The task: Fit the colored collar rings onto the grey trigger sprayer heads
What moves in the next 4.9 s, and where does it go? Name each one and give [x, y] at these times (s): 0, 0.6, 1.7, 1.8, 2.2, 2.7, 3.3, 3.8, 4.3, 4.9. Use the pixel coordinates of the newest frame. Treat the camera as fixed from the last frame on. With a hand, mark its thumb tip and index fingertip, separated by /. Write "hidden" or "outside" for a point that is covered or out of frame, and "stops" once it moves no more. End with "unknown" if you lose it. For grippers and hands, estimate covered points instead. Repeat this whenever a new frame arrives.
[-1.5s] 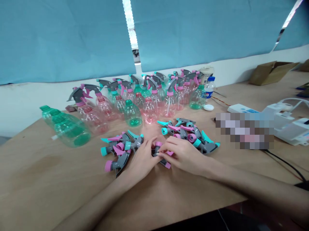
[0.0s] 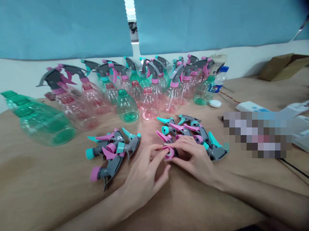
white gasket ring: [169, 153] [167, 157] [164, 165] [164, 165] [164, 163] [160, 160] [154, 156] [148, 154] [152, 147] [166, 154]
left hand: [166, 166]/[171, 151] [165, 164]/[167, 158] [163, 163]/[164, 167] [162, 162]/[163, 166] [169, 166]/[163, 165] [166, 161]/[163, 160] [149, 156]/[163, 141] [152, 145]/[156, 138] [157, 145]/[159, 146] [163, 152]/[162, 155]

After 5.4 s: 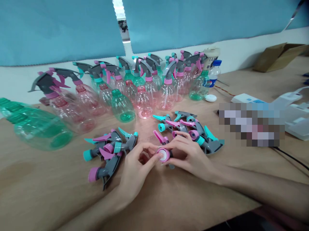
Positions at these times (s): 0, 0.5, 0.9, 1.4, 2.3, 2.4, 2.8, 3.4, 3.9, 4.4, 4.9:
grey sprayer head with pink collar: [168, 153] [168, 151] [168, 152] [169, 153] [168, 153] [168, 153] [167, 155] [171, 139] [105, 149] [108, 150] [108, 150]
white gasket ring: [163, 155] [165, 153] [166, 153] [167, 156] [165, 154] [165, 154] [164, 157] [166, 139] [99, 150] [105, 150] [105, 150]
left hand: [161, 154]/[157, 153] [161, 163]/[168, 158] [161, 164]/[167, 161] [165, 167]/[169, 163] [160, 161]/[162, 154] [162, 162]/[162, 154] [167, 172]/[168, 163] [155, 157]/[153, 167] [163, 167]/[160, 176] stops
right hand: [165, 160]/[162, 151] [166, 158]/[163, 150] [167, 158]/[164, 149] [167, 160]/[164, 152] [166, 160]/[164, 150] [167, 160]/[164, 152] [166, 162]/[162, 153] [166, 149]/[164, 138] [98, 158]/[95, 148] [153, 130]/[152, 127] [159, 135]/[160, 129]

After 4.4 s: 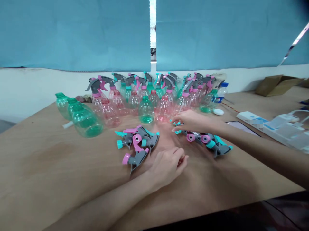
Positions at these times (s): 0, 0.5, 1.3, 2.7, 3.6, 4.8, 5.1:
grey sprayer head with teal collar: [180, 129] [180, 128] [199, 141] [201, 150] [209, 141] stops
white gasket ring: [177, 129] [177, 129] [199, 140] [201, 149] [210, 137] [208, 134] [207, 136]
left hand: [184, 158]/[181, 164] [184, 156]/[180, 164] [183, 154]/[178, 161] [185, 160]/[192, 155] [185, 152]/[192, 148] [202, 142]/[208, 134] [202, 146]/[209, 139]
right hand: [173, 129]/[172, 127] [176, 134]/[177, 130] [197, 149]/[193, 140] [200, 161]/[193, 149] [208, 149]/[202, 139] [206, 141]/[201, 133] [206, 143]/[201, 137]

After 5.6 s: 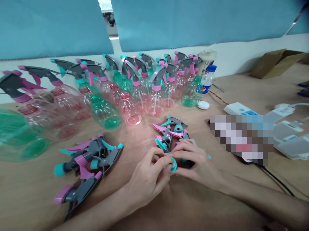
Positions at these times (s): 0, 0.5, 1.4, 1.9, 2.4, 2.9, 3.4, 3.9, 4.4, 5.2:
grey sprayer head with teal collar: [177, 163] [178, 158] [176, 163] [176, 164] [175, 165] [176, 162] [177, 161] [177, 160] [178, 161] [179, 156]
white gasket ring: [172, 165] [173, 159] [172, 164] [171, 166] [169, 167] [170, 166] [171, 163] [171, 162] [172, 170] [160, 188]
left hand: [167, 166]/[173, 164] [168, 166]/[174, 157] [168, 167]/[172, 164] [167, 169]/[170, 166] [172, 173]/[169, 170] [173, 171]/[168, 167] [168, 166]/[169, 165] [168, 165]/[169, 165] [163, 172]/[170, 177] [160, 157]/[159, 163]
right hand: [170, 169]/[166, 159] [171, 164]/[168, 153] [171, 166]/[167, 157] [171, 168]/[167, 160] [171, 173]/[168, 162] [172, 169]/[168, 158] [173, 168]/[168, 154] [172, 166]/[169, 154] [172, 166]/[171, 156] [173, 162]/[172, 152]

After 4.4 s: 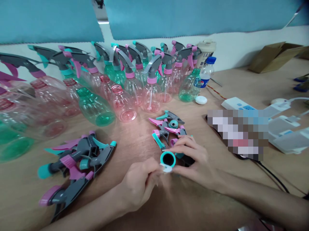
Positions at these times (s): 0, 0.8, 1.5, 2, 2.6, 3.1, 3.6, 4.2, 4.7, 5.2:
white gasket ring: [167, 169] [154, 189] [154, 187] [152, 165] [146, 161] [155, 160] [167, 167] [169, 162] [171, 162] [173, 162]
left hand: [158, 172]/[165, 177] [154, 156]/[154, 162] [154, 187]/[153, 189] [149, 167]/[151, 172] [150, 162]/[146, 157] [151, 160]/[156, 156] [164, 165]/[164, 159] [167, 180]/[171, 171] [168, 176]/[172, 171] [164, 174]/[171, 167]
right hand: [167, 165]/[167, 154] [168, 161]/[168, 150] [166, 164]/[167, 155] [167, 163]/[165, 153] [166, 162]/[165, 153] [167, 171]/[164, 159] [168, 172]/[164, 158] [171, 167]/[167, 156] [171, 167]/[167, 156] [175, 168]/[170, 156]

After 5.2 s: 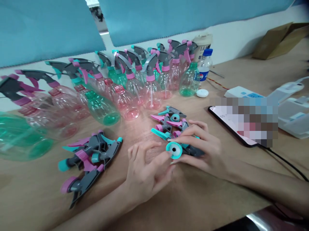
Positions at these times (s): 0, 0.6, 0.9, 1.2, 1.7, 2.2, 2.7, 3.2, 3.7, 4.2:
grey sprayer head with teal collar: [180, 150] [177, 153] [178, 151] [178, 150] [179, 147] [177, 140] [131, 131] [112, 143] [117, 140] [117, 140]
white gasket ring: [174, 150] [171, 153] [173, 152] [173, 151] [174, 148] [172, 140] [127, 127] [110, 140] [116, 139] [116, 139]
left hand: [167, 162]/[172, 154] [170, 165]/[175, 157] [170, 165]/[175, 157] [170, 164]/[176, 155] [168, 160]/[178, 155] [150, 169]/[153, 165] [120, 198]/[126, 197] [120, 202]/[124, 203] [120, 197]/[121, 202] [121, 187]/[127, 189]
right hand: [176, 155]/[171, 144] [173, 160]/[168, 148] [174, 158]/[170, 146] [175, 158]/[171, 146] [175, 154]/[170, 142] [168, 152]/[168, 141] [114, 146]/[119, 135] [98, 155]/[100, 141] [140, 141]/[140, 133] [155, 139]/[156, 131]

